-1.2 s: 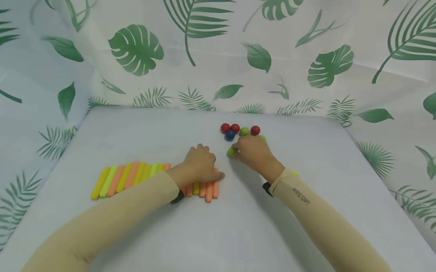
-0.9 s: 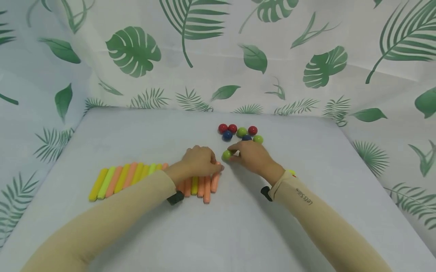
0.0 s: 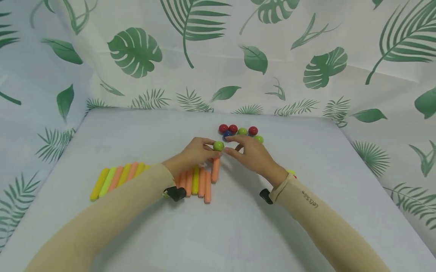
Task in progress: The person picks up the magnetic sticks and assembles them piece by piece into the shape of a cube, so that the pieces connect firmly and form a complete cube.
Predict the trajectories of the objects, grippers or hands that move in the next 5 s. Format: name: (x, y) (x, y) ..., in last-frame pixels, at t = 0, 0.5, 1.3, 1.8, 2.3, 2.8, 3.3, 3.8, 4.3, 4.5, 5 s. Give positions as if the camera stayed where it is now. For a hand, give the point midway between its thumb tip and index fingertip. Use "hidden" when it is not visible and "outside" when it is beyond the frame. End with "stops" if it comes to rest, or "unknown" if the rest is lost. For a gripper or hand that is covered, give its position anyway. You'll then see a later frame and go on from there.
green magnetic ball: (219, 146) (215, 141) (216, 147) (217, 152) (216, 154) stops
long orange magnetic stick: (208, 187) (209, 193) (242, 171) (236, 158) (231, 157) stops
green magnetic ball: (259, 140) (259, 140) (259, 140) (259, 140) (259, 140) (258, 141) (251, 159) stops
long orange magnetic stick: (202, 182) (202, 182) (202, 182) (202, 182) (202, 182) (202, 182) (202, 182) (202, 182) (206, 188) (218, 205) (240, 201)
right hand: (231, 147) (217, 192) (248, 171) (243, 159) (240, 153) (263, 143) (257, 158) (243, 161) (216, 209) (228, 223) (248, 203)

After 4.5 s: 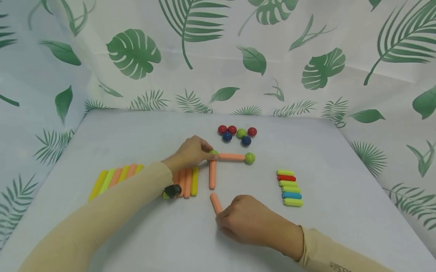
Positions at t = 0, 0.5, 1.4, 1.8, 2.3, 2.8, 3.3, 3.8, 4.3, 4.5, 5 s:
long orange magnetic stick: (217, 206) (238, 202) (254, 175) stops
blue magnetic ball: (246, 141) (246, 141) (246, 141) (246, 141) (243, 142) (223, 195) (213, 194) stops
red magnetic ball: (252, 131) (252, 131) (252, 131) (252, 131) (252, 131) (252, 131) (252, 131) (252, 131) (253, 134) (258, 141) (264, 158)
right hand: (227, 224) (248, 204) (265, 155) (257, 141) (251, 142) (234, 192) (229, 184) (264, 133) (261, 137) (265, 142) (271, 159)

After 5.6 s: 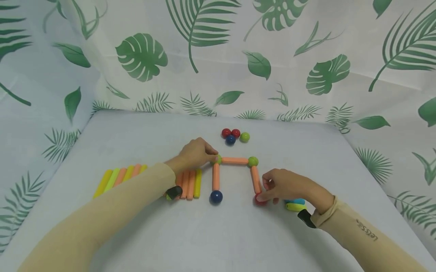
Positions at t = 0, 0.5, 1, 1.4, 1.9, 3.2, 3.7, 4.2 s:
long yellow magnetic stick: (198, 184) (198, 184) (198, 184) (198, 184) (198, 184) (233, 215) (232, 197) (237, 199)
right hand: (269, 196) (264, 179) (268, 195) (261, 198) (210, 208) (239, 217) (238, 198) (262, 200)

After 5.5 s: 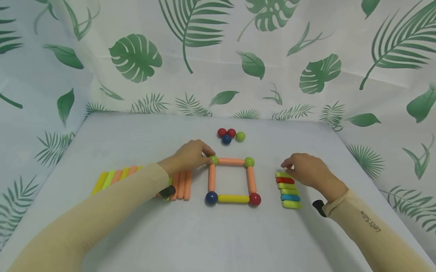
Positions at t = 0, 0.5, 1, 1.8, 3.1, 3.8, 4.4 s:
short lime magnetic stick: (284, 175) (281, 173) (266, 158) (220, 168) stops
long orange magnetic stick: (187, 185) (187, 185) (187, 185) (187, 185) hidden (237, 178) (237, 180)
right hand: (290, 172) (289, 175) (273, 162) (230, 168) (207, 243) (238, 177) (239, 176)

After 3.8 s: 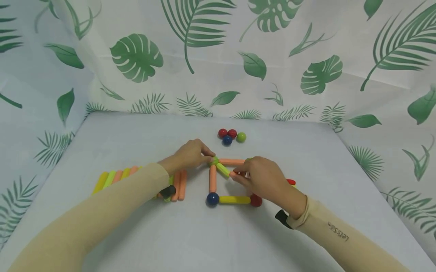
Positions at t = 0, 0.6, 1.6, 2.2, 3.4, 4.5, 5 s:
long orange magnetic stick: (238, 179) (238, 181) (241, 182) (240, 182) (236, 188) stops
left hand: (221, 157) (220, 157) (220, 157) (219, 157) (218, 159) (190, 174) (191, 172)
right hand: (239, 178) (240, 177) (251, 183) (248, 182) (267, 205) (266, 158) (251, 138)

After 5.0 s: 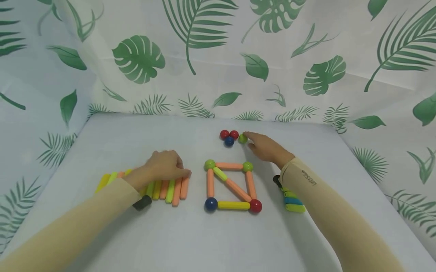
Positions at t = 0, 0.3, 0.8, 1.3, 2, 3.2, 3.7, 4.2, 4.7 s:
long orange magnetic stick: (185, 186) (192, 171) (214, 186) (214, 192) stops
green magnetic ball: (243, 138) (243, 139) (244, 146) (224, 161) (218, 180) stops
long orange magnetic stick: (177, 191) (177, 191) (177, 191) (177, 191) (177, 191) (176, 210) (193, 252) (227, 246) (250, 179)
left hand: (192, 173) (202, 164) (223, 180) (225, 187) (226, 177) (226, 176) (227, 176) (228, 177) (230, 177)
right hand: (253, 139) (250, 139) (251, 145) (234, 162) (233, 180) (188, 236) (203, 245) (235, 245) (257, 181)

